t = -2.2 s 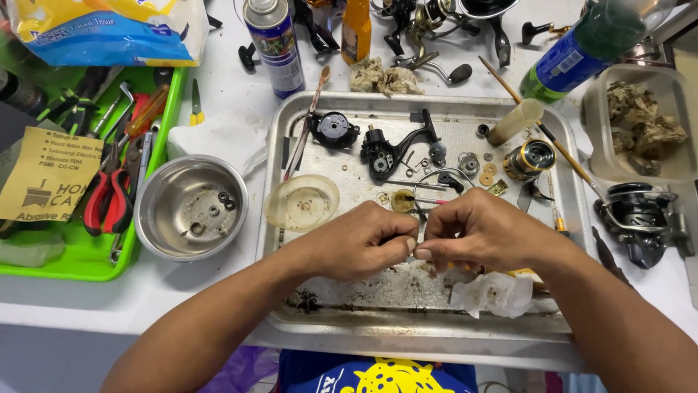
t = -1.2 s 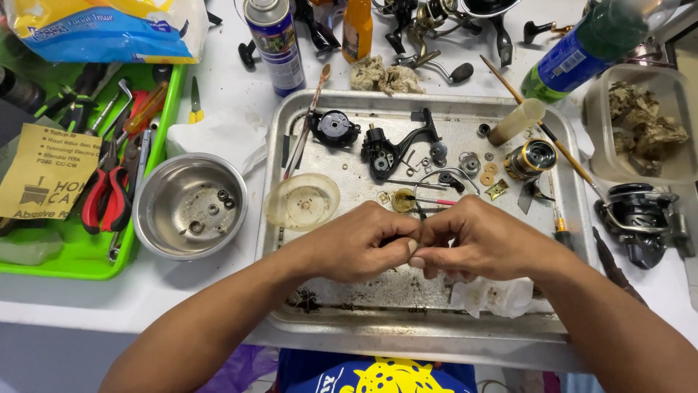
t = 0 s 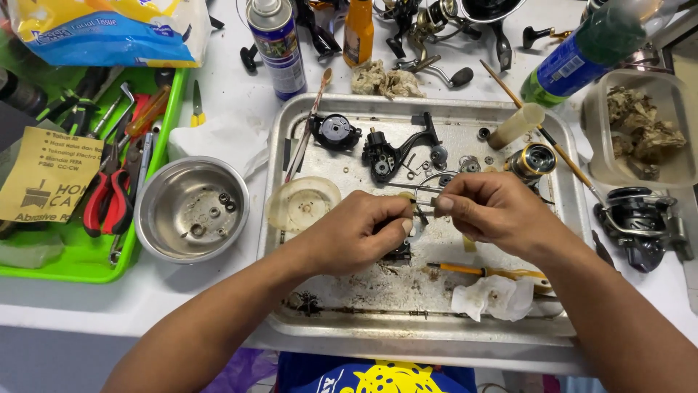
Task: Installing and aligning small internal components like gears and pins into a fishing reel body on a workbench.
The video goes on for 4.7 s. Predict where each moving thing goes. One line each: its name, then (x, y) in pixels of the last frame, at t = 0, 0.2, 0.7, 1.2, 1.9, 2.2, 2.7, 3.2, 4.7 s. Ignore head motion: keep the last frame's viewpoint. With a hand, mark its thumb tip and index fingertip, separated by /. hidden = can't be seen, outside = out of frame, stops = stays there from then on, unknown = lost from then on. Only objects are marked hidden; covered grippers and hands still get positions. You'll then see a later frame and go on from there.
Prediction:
small worn sandpaper scrap: (434, 203) (428, 214) (423, 217) (428, 219) (428, 214) (428, 215) (429, 214) (424, 218) hidden
left hand: (409, 222)/(403, 242) (408, 215)/(409, 231) (415, 215)/(416, 233) (418, 222)/(421, 236) (418, 220)/(420, 232) (417, 221)/(421, 236) (417, 220)/(422, 236) (419, 222)/(422, 239) (413, 213)/(410, 236)
right hand: (440, 202)/(439, 219) (431, 213)/(431, 229) (427, 219)/(428, 238) (430, 216)/(433, 237) (430, 215)/(430, 233) (430, 217)/(433, 238) (431, 215)/(431, 235) (430, 219)/(432, 239) (411, 238)/(414, 244)

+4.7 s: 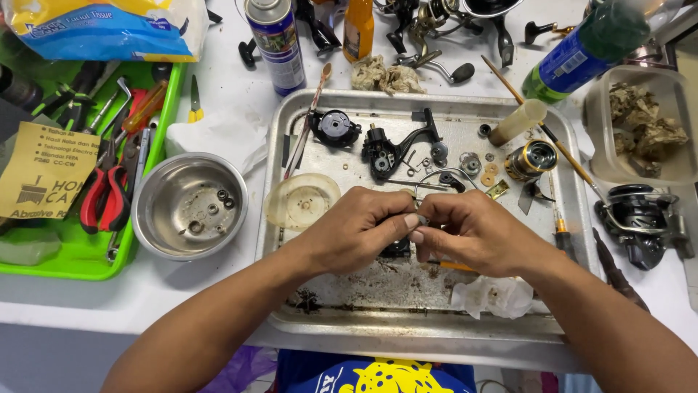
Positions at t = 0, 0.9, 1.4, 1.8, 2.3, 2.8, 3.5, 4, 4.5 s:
small metal reel part: (420, 221) (422, 229) (424, 230) (423, 231) (424, 231) (411, 205) (416, 223) (422, 222) (426, 224)
left hand: (414, 211)/(410, 234) (415, 220)/(412, 242) (416, 222)/(413, 243) (416, 225)/(411, 245) (414, 222)/(411, 242) (405, 203)/(405, 223) (413, 217)/(410, 236) (419, 219)/(412, 238) (419, 224)/(420, 230)
right hand: (411, 235)/(414, 241) (412, 244)/(420, 250) (414, 247)/(419, 250) (415, 245)/(418, 252) (414, 247)/(422, 252) (440, 202)/(421, 198) (418, 235)/(415, 236) (426, 220)/(427, 235) (430, 213)/(429, 225)

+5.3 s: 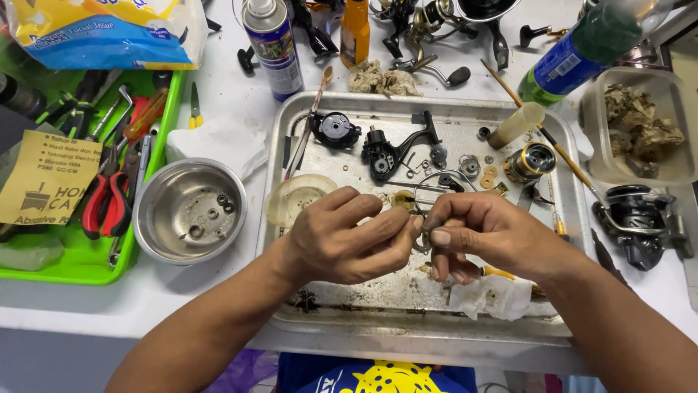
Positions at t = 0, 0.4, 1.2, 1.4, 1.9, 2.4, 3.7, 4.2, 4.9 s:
small metal reel part: (422, 223) (416, 218) (399, 200) (405, 207) (412, 213) (413, 222) (410, 217) (412, 221) (415, 237)
small worn sandpaper scrap: (428, 236) (423, 215) hidden hidden hidden hidden hidden hidden hidden
small yellow sandpaper piece: (466, 242) (466, 242) (466, 242) (468, 239) (442, 212) (419, 218) (412, 222) (417, 218) hidden
left hand: (413, 229)/(414, 231) (413, 230)/(411, 230) (395, 203)/(385, 216) (403, 212)/(391, 226) (411, 220)/(396, 233) (411, 221)/(410, 239) (407, 211)/(406, 229) (406, 213)/(407, 234) (413, 227)/(409, 246)
right hand: (436, 237)/(429, 246) (427, 219)/(425, 223) (489, 239)/(492, 225) (471, 249)/(471, 226) (455, 222)/(461, 207) (422, 226)/(419, 216) (412, 232)/(418, 239) (420, 225)/(426, 234) (405, 251)/(413, 255)

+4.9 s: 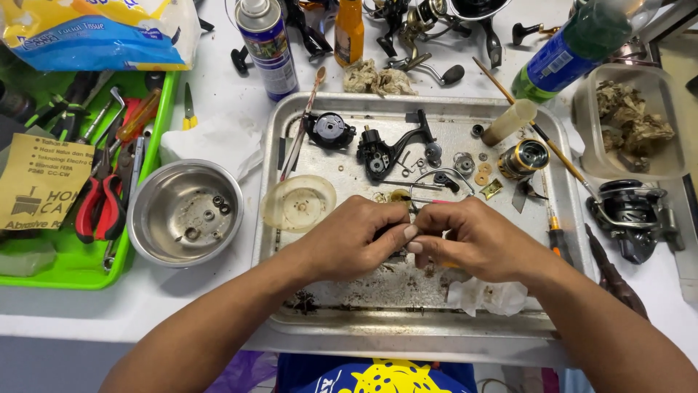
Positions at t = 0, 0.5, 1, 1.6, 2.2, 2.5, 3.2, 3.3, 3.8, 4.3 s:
small metal reel part: (413, 236) (415, 238) (416, 238) (405, 208) (412, 216) stops
left hand: (411, 226)/(407, 244) (414, 229)/(409, 247) (412, 228)/(408, 246) (402, 203)/(398, 220) (410, 209)/(404, 224) stops
right hand: (403, 249)/(411, 253) (399, 256)/(415, 258) (406, 255)/(415, 257) (428, 218)/(416, 206) (415, 228)/(420, 239) (417, 226)/(422, 241) (416, 230)/(421, 246) (416, 230)/(421, 246) (415, 230)/(422, 247) (419, 225)/(420, 236)

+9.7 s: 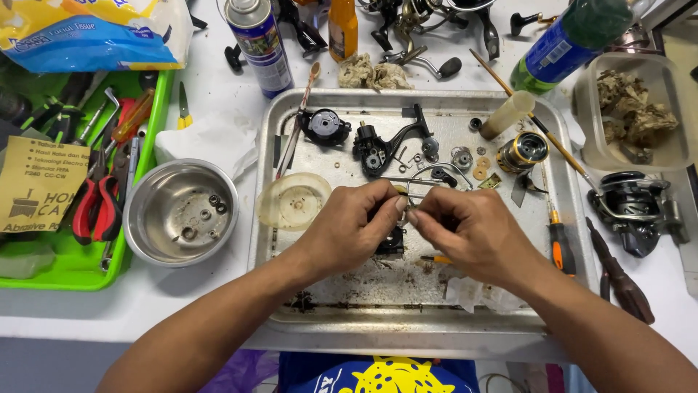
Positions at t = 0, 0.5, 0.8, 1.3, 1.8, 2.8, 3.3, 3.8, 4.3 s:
small metal reel part: (406, 210) (406, 207) (406, 212) (410, 208) (406, 218) (405, 229) (407, 233) stops
small yellow sandpaper piece: (410, 210) (418, 197) (418, 208) (419, 204) (413, 212) (409, 232) (409, 237) stops
left hand: (404, 203)/(402, 221) (404, 202)/(401, 221) (405, 207)/(402, 225) (403, 207)/(410, 225) (401, 214)/(402, 231) (403, 226)/(394, 245) stops
right hand: (413, 217)/(422, 234) (427, 202)/(431, 218) (420, 209)/(424, 227) (421, 208)/(418, 221) (417, 220)/(425, 235) (410, 237)/(422, 250) (413, 240)/(422, 250) (415, 242)/(422, 253) (411, 247)/(426, 259)

